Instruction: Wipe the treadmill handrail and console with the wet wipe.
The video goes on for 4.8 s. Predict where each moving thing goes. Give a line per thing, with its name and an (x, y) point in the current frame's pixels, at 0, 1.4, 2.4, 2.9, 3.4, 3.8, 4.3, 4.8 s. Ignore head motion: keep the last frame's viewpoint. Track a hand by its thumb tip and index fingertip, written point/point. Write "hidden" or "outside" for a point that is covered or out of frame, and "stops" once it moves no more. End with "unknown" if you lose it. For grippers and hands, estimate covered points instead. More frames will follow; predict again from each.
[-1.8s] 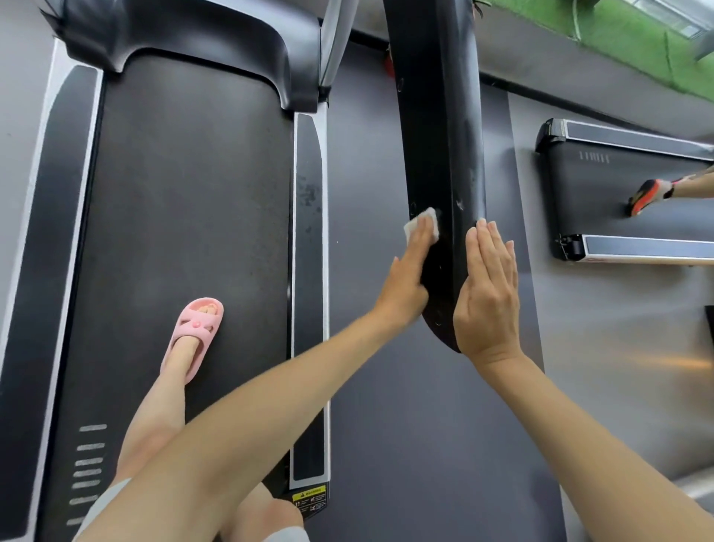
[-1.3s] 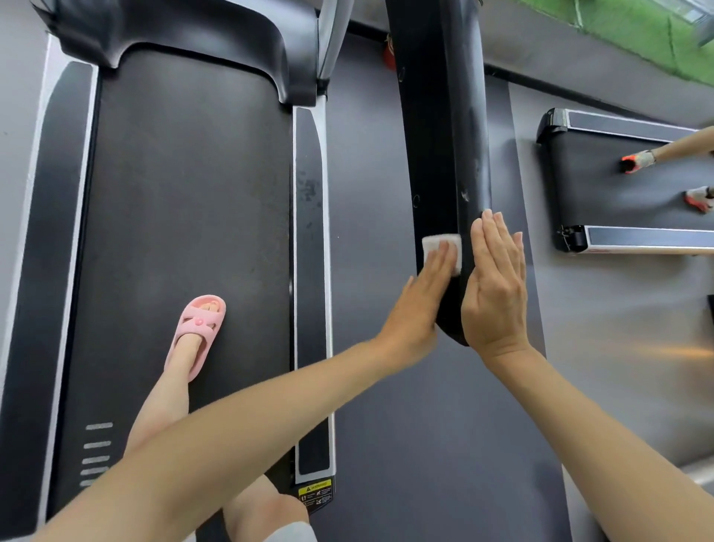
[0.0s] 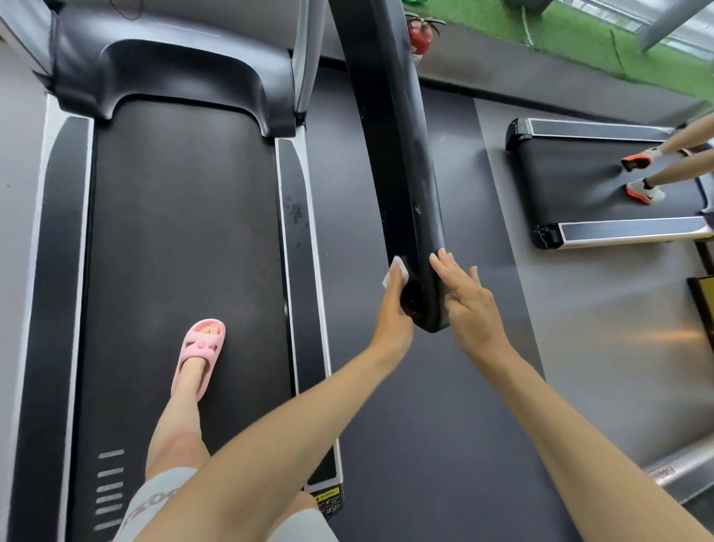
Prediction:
white wet wipe: (396, 272) (416, 307) (414, 209) (360, 27) outside outside outside outside
left hand: (413, 290)/(411, 266) (418, 304)/(426, 309) (388, 222)/(425, 201) (356, 30)/(367, 17) outside outside outside outside
right hand: (458, 298)/(432, 253) (458, 298)/(436, 252) (426, 180)/(430, 169) (373, 33)/(371, 17) (378, 14)/outside (381, 33)/(401, 4) (382, 41)/(395, 9) (387, 44)/(395, 11)

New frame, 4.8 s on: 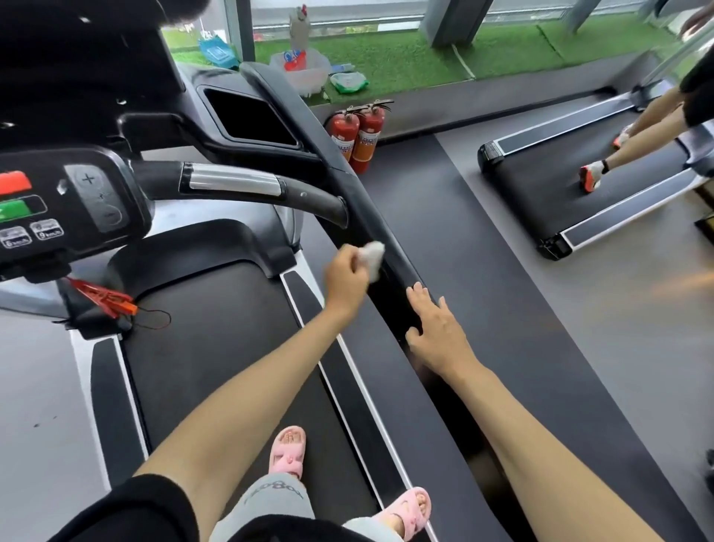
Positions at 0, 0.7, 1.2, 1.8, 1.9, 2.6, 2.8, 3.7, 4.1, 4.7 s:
white wet wipe: (371, 258) (328, 224) (377, 275) (397, 301) (357, 265) (380, 263) (431, 337) (409, 336) (469, 404) (475, 421)
left hand: (359, 260)/(361, 267) (325, 224)/(328, 227) (373, 277)/(371, 292) (393, 302)/(391, 321) (354, 270)/(357, 282) (371, 270)/(375, 276) (429, 343)/(433, 349) (402, 338)/(405, 350) (461, 406)/(458, 417) (467, 427)/(471, 432)
right hand: (421, 327)/(413, 282) (420, 329)/(413, 281) (442, 366)/(448, 319) (449, 389)/(454, 342) (447, 388)/(453, 341) (454, 393)/(453, 341) (461, 403)/(465, 352) (491, 457)/(482, 399) (496, 458)/(482, 398) (508, 457)/(485, 403)

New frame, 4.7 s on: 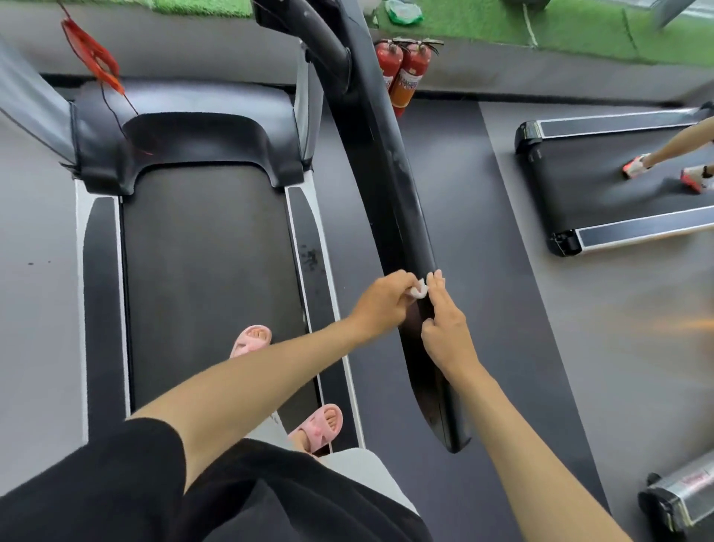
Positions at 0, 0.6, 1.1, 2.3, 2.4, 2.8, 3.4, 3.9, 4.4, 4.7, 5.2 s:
white wet wipe: (418, 288) (419, 310) (418, 284) (420, 296) (433, 341) (423, 295) (424, 318) (422, 312) (420, 355) (449, 422) (438, 389)
left hand: (409, 292)/(411, 297) (414, 308)/(408, 314) (411, 289)/(412, 300) (410, 301)/(413, 311) (425, 346)/(424, 352) (413, 301)/(418, 312) (418, 320)/(421, 332) (414, 322)/(418, 320) (409, 357)/(414, 363) (431, 423)/(439, 428) (430, 395)/(437, 402)
right hand: (438, 323)/(432, 275) (461, 365)/(455, 315) (454, 374)/(450, 323) (471, 391)/(452, 351) (469, 391)/(452, 351) (477, 414)/(458, 373) (474, 421)/(458, 376) (488, 454)/(475, 404) (484, 467)/(469, 413) (491, 466)/(468, 415) (493, 461)/(482, 399)

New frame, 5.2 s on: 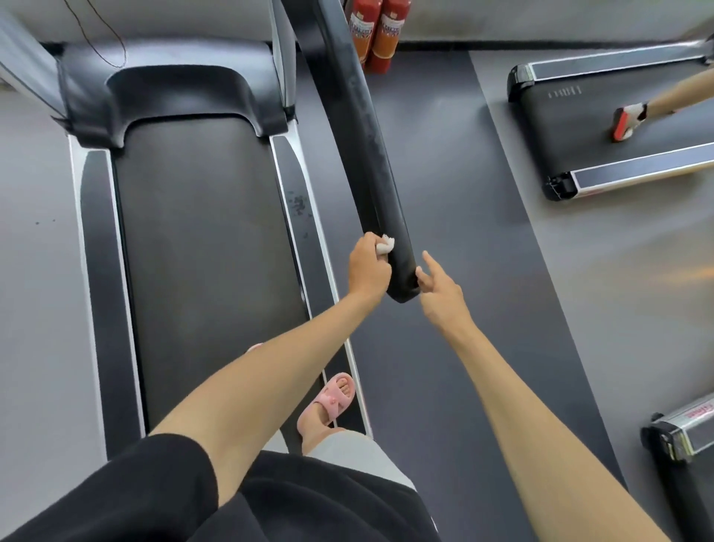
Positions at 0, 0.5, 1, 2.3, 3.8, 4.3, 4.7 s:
white wet wipe: (385, 245) (389, 261) (405, 212) outside (409, 231) (432, 260) (451, 285)
left hand: (378, 252)/(384, 255) (381, 264)/(385, 271) (396, 216)/(405, 196) outside (397, 222)/(395, 226) (406, 293)/(411, 296) (437, 269)/(438, 273)
right hand: (435, 302)/(427, 253) (432, 297)/(424, 256) (436, 215)/(433, 196) outside (429, 236)/(415, 236) (434, 308)/(422, 306) (462, 300)/(461, 275)

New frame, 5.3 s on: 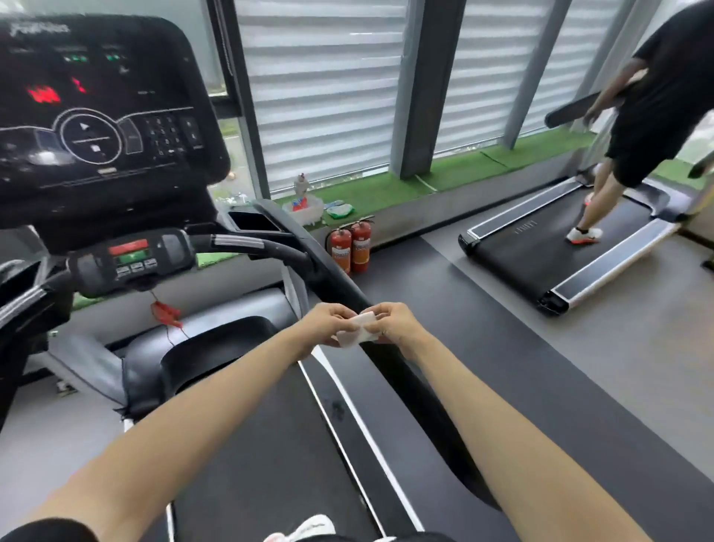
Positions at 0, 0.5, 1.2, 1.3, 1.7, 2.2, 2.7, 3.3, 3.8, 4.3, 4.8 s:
white wet wipe: (357, 329) (164, 277) (166, 209) (181, 212) (175, 223) (190, 211) (199, 214) (194, 214) (208, 211) (193, 212) (188, 215)
left hand: (358, 328)/(361, 324) (159, 281)/(157, 278) (157, 212)/(162, 213) (161, 212)/(170, 214) (151, 236)/(165, 233) (185, 220)/(191, 206) (197, 222)/(204, 209) (190, 224)/(197, 210) (205, 221)/(210, 208) (184, 220)/(196, 207) (162, 231)/(187, 214)
right hand: (370, 331)/(362, 320) (194, 274)/(186, 271) (206, 223)/(199, 222) (206, 223)/(199, 220) (199, 226)/(194, 218) (208, 228)/(197, 222) (219, 231)/(213, 229) (227, 228)/(220, 232) (227, 229)/(221, 231) (231, 224)/(222, 230) (217, 220)/(211, 221)

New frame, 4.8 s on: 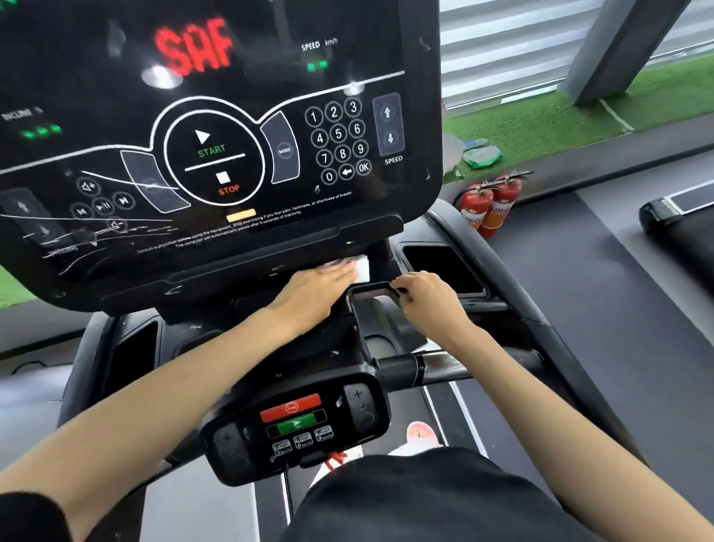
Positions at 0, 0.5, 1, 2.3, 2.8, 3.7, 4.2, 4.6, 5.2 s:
white wet wipe: (358, 268) (358, 272) (412, 268) (497, 267) (502, 273) (461, 240) (375, 263) (306, 290) (322, 287)
left hand: (320, 294)/(357, 266) (321, 281)/(349, 269) (383, 268)/(411, 263) (482, 275)/(489, 279) (489, 280)/(491, 284) (448, 244)/(459, 237) (343, 284)/(366, 278) (272, 317)/(295, 311) (295, 315)/(321, 292)
right hand: (409, 292)/(393, 281) (411, 290)/(393, 284) (440, 289)/(423, 293) (519, 301)/(500, 293) (520, 299)/(499, 297) (536, 292)/(510, 288) (447, 289)/(425, 293) (385, 300)/(360, 291) (356, 303)/(337, 289)

